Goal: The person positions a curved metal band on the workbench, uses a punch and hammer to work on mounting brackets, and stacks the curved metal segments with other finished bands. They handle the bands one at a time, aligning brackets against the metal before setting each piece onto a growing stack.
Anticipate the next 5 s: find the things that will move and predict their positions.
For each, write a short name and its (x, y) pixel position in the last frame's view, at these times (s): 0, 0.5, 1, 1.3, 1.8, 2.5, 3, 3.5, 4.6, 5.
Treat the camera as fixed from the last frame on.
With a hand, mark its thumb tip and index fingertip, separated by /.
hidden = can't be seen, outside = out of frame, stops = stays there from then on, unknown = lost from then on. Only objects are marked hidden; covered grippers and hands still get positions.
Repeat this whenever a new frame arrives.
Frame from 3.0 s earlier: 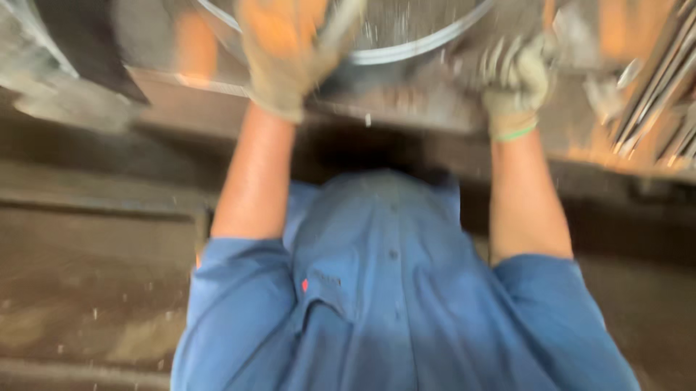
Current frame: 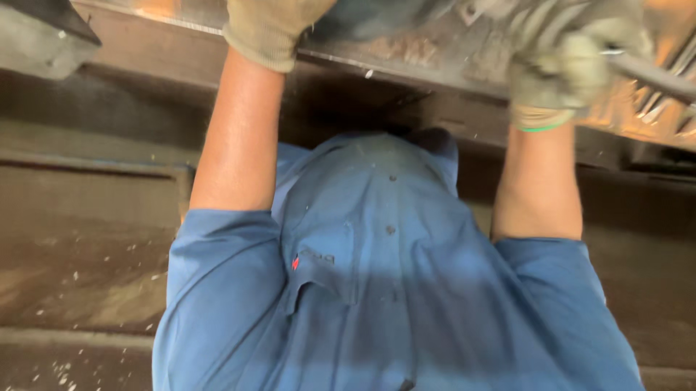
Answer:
curved metal band with brackets: hidden hidden (378, 19) (378, 19) (378, 19) outside outside (346, 4) (319, 16) (322, 20)
steel chisel: (609, 56) (607, 56) (606, 56) (606, 51) (607, 45) (590, 41) (576, 45) (554, 48) (561, 57) (569, 65)
right hand: (539, 44)/(533, 51) (647, 39)/(611, 61) (599, 54)/(585, 56) (599, 49)/(586, 51) (599, 43)/(595, 45) (580, 46)/(579, 50) (567, 35)/(567, 37) (542, 35)/(545, 28) (547, 24)/(547, 15) (552, 35)/(551, 27)

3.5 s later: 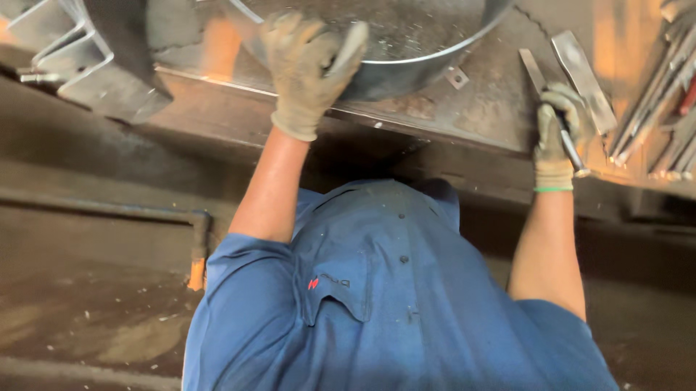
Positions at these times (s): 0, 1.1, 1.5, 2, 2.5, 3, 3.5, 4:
curved metal band with brackets: (381, 78) (356, 87) (356, 90) (355, 82) (385, 84) (370, 73) stops
steel chisel: (555, 114) (562, 121) (570, 128) (569, 125) (578, 136) (581, 120) stops
left hand: (363, 43)/(336, 58) (312, 38)/(289, 48) (309, 23)/(294, 46) (332, 30)/(320, 34) (357, 30)/(335, 29) (334, 7)/outside outside outside
right hand: (542, 104)/(544, 99) (546, 95)/(546, 89) (553, 103)/(550, 97) (554, 100)/(550, 97) (556, 99)/(553, 89) (568, 91)/(561, 90) stops

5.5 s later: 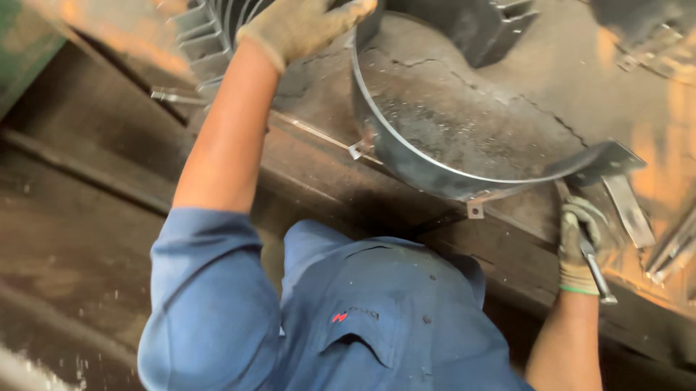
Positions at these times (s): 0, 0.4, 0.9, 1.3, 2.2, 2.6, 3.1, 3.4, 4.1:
curved metal band with brackets: (408, 161) (408, 161) (416, 170) (417, 170) (426, 165) (422, 163) (420, 149) (420, 149) (403, 153)
steel chisel: (583, 241) (585, 243) (591, 251) (640, 264) (633, 190) (637, 194) (618, 231) (626, 239) (630, 230)
right hand: (570, 214)/(566, 210) (571, 213)/(570, 210) (573, 227)/(568, 216) (664, 243)/(627, 227) (656, 169)/(632, 185) (649, 170)/(626, 183) (607, 215)/(594, 211) (601, 215)/(607, 193) (626, 203)/(607, 203)

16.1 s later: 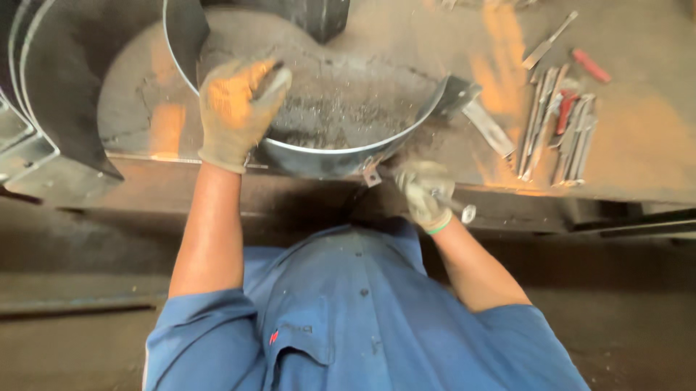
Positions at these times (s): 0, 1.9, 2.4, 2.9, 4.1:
steel chisel: (426, 191) (457, 190) (429, 177) (407, 190) (417, 185)
right hand: (418, 192)/(424, 201) (448, 174)/(446, 193) (417, 188)/(418, 191) (382, 185)/(393, 189) (388, 195)/(405, 199)

